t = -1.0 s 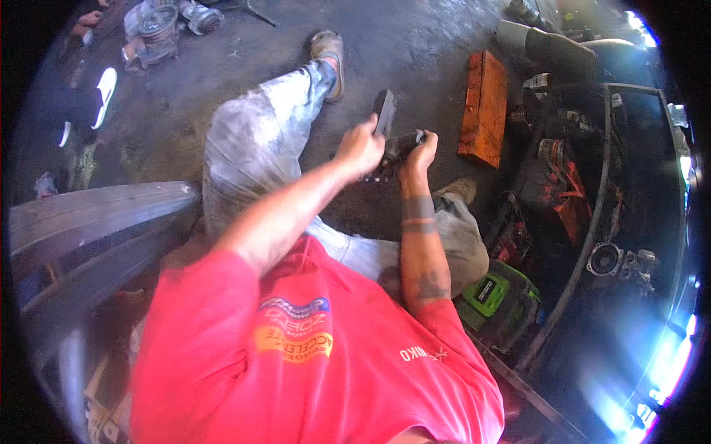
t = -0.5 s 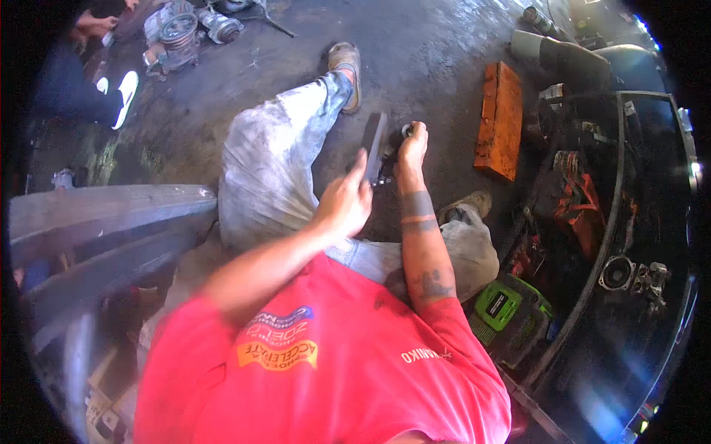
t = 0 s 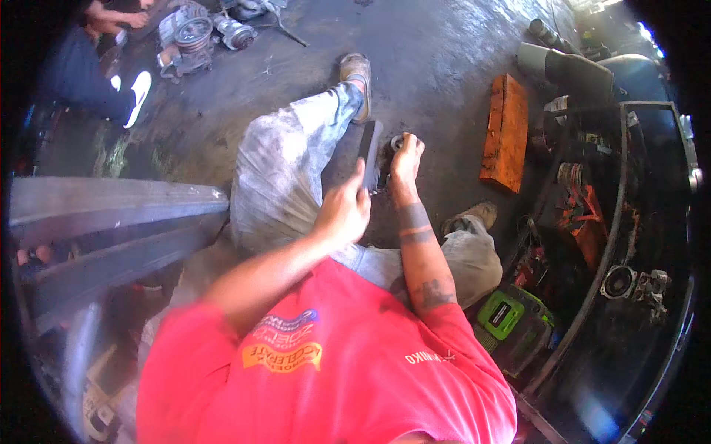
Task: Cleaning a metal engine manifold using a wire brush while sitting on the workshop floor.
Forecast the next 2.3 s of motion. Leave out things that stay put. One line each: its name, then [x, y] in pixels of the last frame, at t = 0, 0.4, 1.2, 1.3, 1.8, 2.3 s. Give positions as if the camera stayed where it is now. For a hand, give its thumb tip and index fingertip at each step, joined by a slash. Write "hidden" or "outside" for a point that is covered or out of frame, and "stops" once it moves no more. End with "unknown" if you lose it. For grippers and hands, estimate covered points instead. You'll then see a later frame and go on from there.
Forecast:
dark wire brush: [369, 158] [353, 152] [401, 120] [397, 131] [389, 174] [370, 173]
dark metal engine manifold: [384, 166] [375, 174] [385, 185] [389, 181] [404, 182] [394, 181]
left hand: [361, 186]/[356, 156] [341, 191]/[336, 159] [388, 143]/[386, 119] [381, 157]/[381, 128] [377, 199]/[375, 170] [366, 193]/[360, 169]
right hand: [406, 134]/[406, 138] [404, 138]/[401, 141] [416, 150]/[411, 149] [416, 147]/[412, 146] [436, 149]/[430, 147] [433, 153]/[425, 150]

